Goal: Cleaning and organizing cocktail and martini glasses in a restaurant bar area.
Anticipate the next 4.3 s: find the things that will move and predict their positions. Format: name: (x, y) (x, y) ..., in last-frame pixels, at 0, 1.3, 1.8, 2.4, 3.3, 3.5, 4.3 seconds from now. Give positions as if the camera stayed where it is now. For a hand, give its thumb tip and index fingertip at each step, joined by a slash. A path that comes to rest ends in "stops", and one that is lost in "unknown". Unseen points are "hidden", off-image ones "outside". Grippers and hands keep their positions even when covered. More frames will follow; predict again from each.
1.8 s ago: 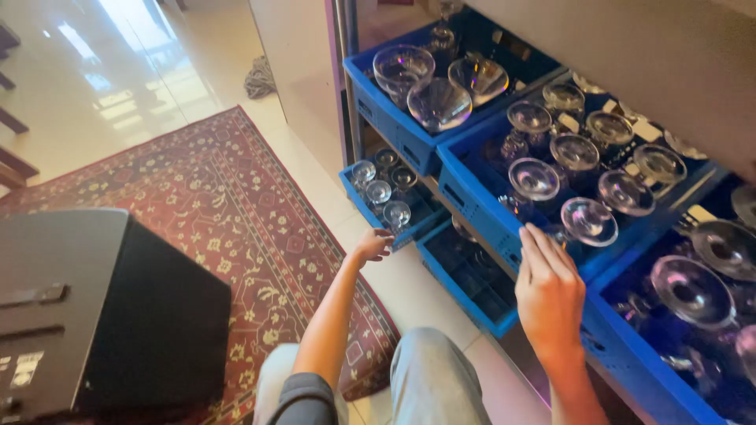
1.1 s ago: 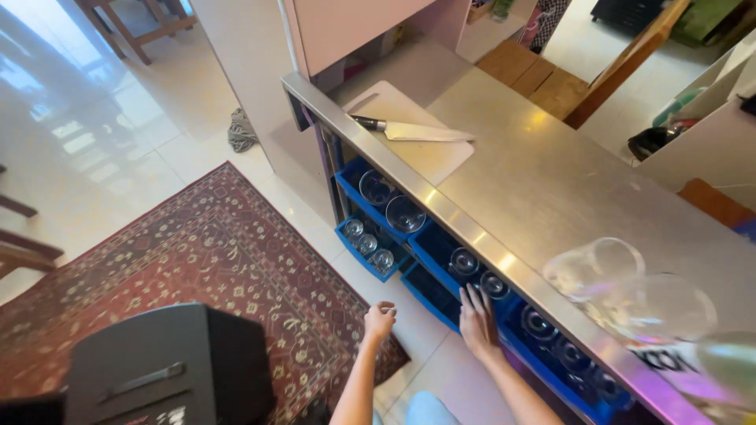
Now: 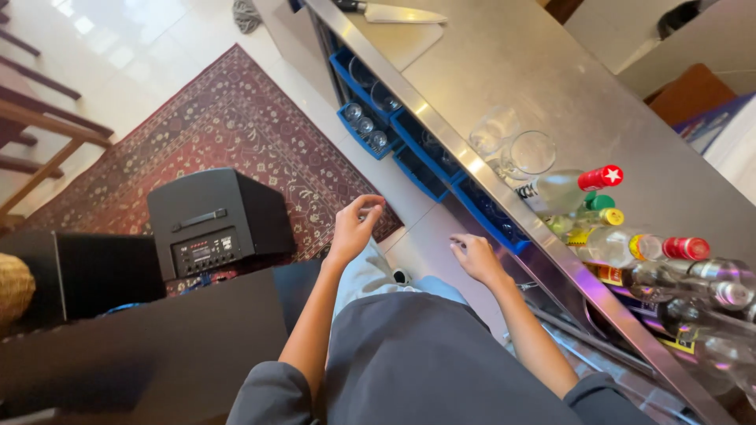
tall clear drinking glass: (493, 133) (493, 133) (499, 128) (460, 84) (444, 85) stops
large stemmed cocktail glass: (523, 157) (523, 157) (523, 157) (523, 157) (527, 155) (517, 149) (503, 86)
left hand: (379, 207)/(381, 200) (441, 97)/(448, 99) (487, 131)/(518, 94) (454, 82)/(473, 48) (513, 158)/(550, 108) (506, 153)/(540, 110) (493, 77)/outside
right hand: (453, 245)/(453, 237) (437, 181)/(445, 179) (446, 179)/(452, 176) (456, 150)/(462, 146) (480, 185)/(485, 182) (479, 186)/(483, 181) (474, 140)/(470, 137)

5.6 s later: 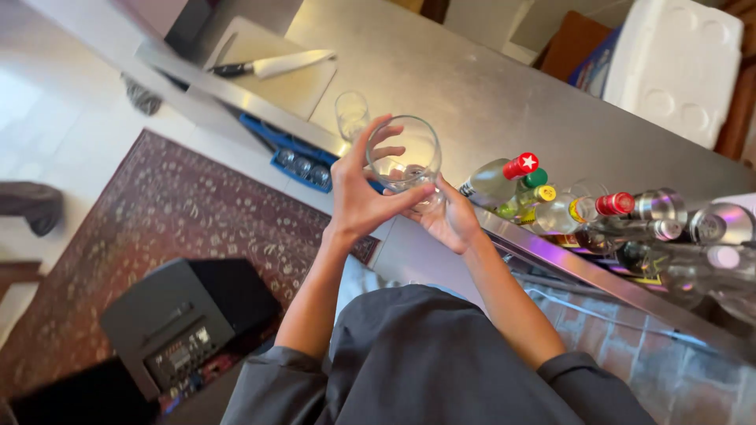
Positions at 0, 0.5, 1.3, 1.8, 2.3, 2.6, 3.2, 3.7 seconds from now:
large stemmed cocktail glass: (404, 159) (350, 210) (362, 223) (364, 228) (379, 219) (381, 213) (378, 220) (393, 228)
left hand: (430, 192)/(387, 115) (378, 235)/(323, 182) (390, 250)/(333, 207) (398, 248)/(344, 219) (398, 232)/(362, 206) (401, 228)/(370, 205) (397, 232)/(368, 211) (402, 245)/(377, 217)
right hand: (438, 172)/(404, 169) (382, 206)/(355, 209) (377, 219)/(358, 218) (386, 223)/(367, 226) (395, 222)/(381, 217) (398, 217)/(385, 212) (400, 220)/(391, 210) (422, 231)/(418, 216)

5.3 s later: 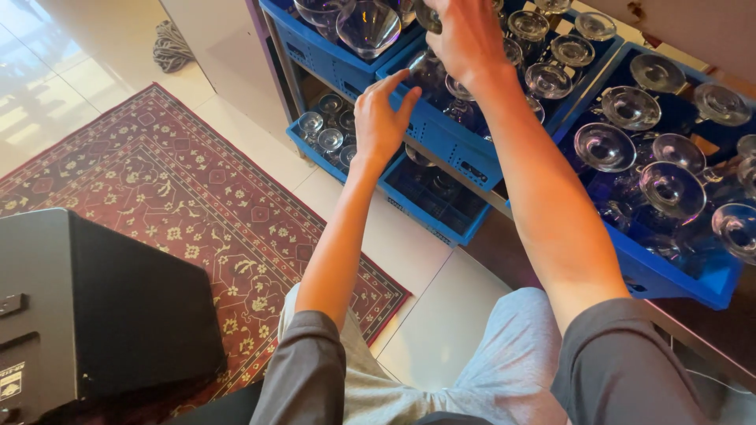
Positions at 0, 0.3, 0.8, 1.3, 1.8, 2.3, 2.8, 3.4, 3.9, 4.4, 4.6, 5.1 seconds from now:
blue crate of small stemmed glasses: (327, 132) (327, 132) (327, 132) (327, 132) (327, 132) (327, 132) (327, 132) (349, 125) (351, 128) (363, 135) (361, 135) (342, 163)
blue crate of martini glasses: (435, 195) (435, 195) (435, 195) (435, 195) (435, 195) (435, 195) (435, 195) (446, 201) (452, 208) (453, 214) (453, 213) (460, 213)
left hand: (418, 88)/(406, 69) (416, 91)/(403, 70) (415, 98)/(408, 74) (415, 105)/(419, 73) (374, 151)/(371, 131) (347, 152)/(344, 136) (354, 180)/(333, 171) (357, 180)/(344, 171) (369, 183)/(354, 181) (383, 184)/(366, 181) (380, 182)/(363, 181) (379, 198)/(363, 197)
right hand: (431, 32)/outside (430, 45)/(415, 12) unknown

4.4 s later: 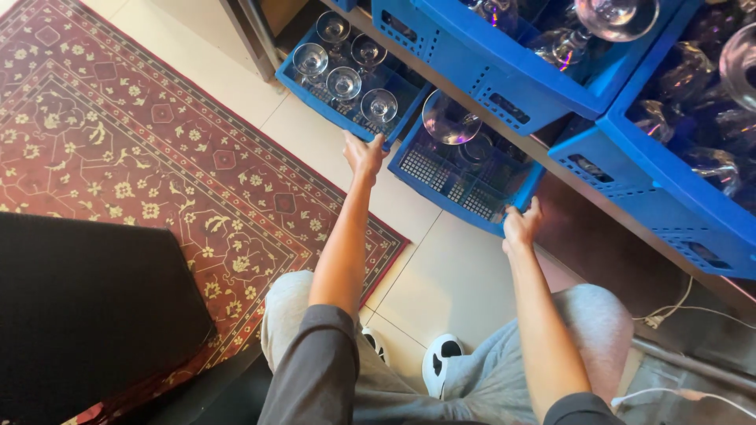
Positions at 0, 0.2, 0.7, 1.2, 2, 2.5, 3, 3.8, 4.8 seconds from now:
blue crate of small stemmed glasses: (353, 78) (351, 76) (319, 129) stops
blue crate of martini glasses: (468, 163) (468, 163) (476, 163) (452, 172) (427, 211) (371, 230) (325, 241) (300, 277) (282, 277)
left hand: (382, 135)/(360, 130) (379, 132)/(357, 131) (378, 152)/(358, 148) (443, 202)/(401, 183) (389, 258)/(360, 237) (309, 277)/(298, 258) (250, 271)/(244, 251) (238, 314)/(220, 309) (234, 307)/(210, 309)
right hand: (508, 205)/(516, 194) (509, 203)/(517, 191) (515, 204)/(528, 191) (527, 186)/(531, 176) (512, 171)/(515, 169) (450, 177)/(450, 164) (409, 204)/(409, 196) (364, 237)/(363, 227) (350, 246)/(343, 215)

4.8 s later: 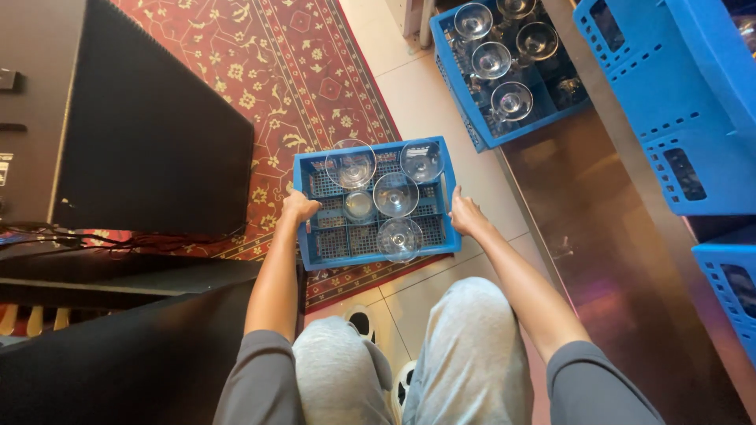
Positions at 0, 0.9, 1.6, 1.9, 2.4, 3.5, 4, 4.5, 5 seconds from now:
blue crate of martini glasses: (376, 203) (389, 202) (438, 200) stops
clear martini glass: (399, 240) (399, 240) (399, 240) (399, 240) (437, 242) (464, 243) (481, 237) (523, 196) (528, 197)
brown cloth: hidden hidden hidden hidden hidden hidden hidden (644, 254) (558, 217)
left hand: (320, 204)/(296, 194) (330, 210)/(301, 190) (351, 212)/(326, 189) (420, 213)/(407, 207) (437, 265)/(458, 231) (450, 260)/(479, 228) (466, 266)/(493, 218) (506, 208)/(488, 165) (512, 214)/(495, 164)
right hand: (451, 214)/(461, 183) (464, 217)/(474, 194) (523, 296)/(522, 287) (558, 319)/(556, 309) (621, 368)/(622, 359) unknown

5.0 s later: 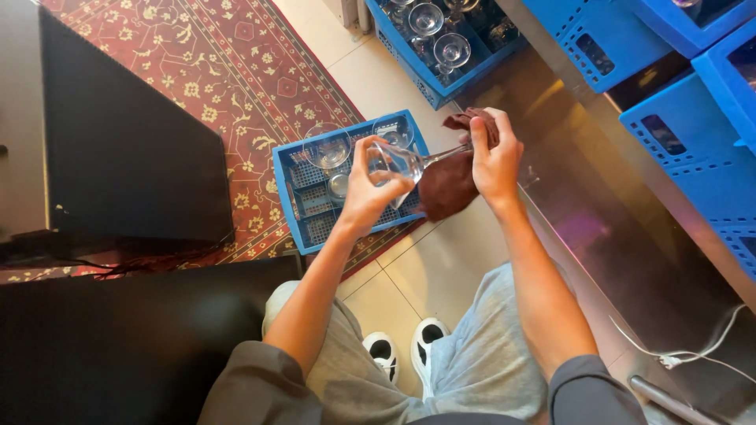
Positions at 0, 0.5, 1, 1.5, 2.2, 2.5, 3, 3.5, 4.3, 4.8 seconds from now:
clear martini glass: (404, 166) (424, 220) (367, 175) (388, 185) (380, 196) (381, 197) (431, 241) (426, 230) (417, 210) (409, 202)
brown cloth: (455, 175) (462, 174) (388, 180) (412, 207) (398, 193) (395, 236) (473, 179) (493, 166) (477, 164) (452, 167)
left hand: (406, 184)/(384, 143) (424, 209)/(439, 217) (376, 153)/(393, 154) (356, 150)/(370, 159) (339, 142)/(356, 153) (345, 134)/(362, 149) (421, 197)/(423, 209) (419, 209)/(434, 213) (411, 199)/(425, 196) (397, 181)/(412, 197)
right hand: (475, 117)/(476, 110) (441, 146)/(455, 142) (404, 187)/(407, 155) (428, 158)/(410, 161) (409, 172)/(399, 174) (406, 178)/(381, 184) (488, 143)/(470, 139) (524, 126)/(505, 124) (507, 123)/(486, 121) (472, 124)/(452, 123)

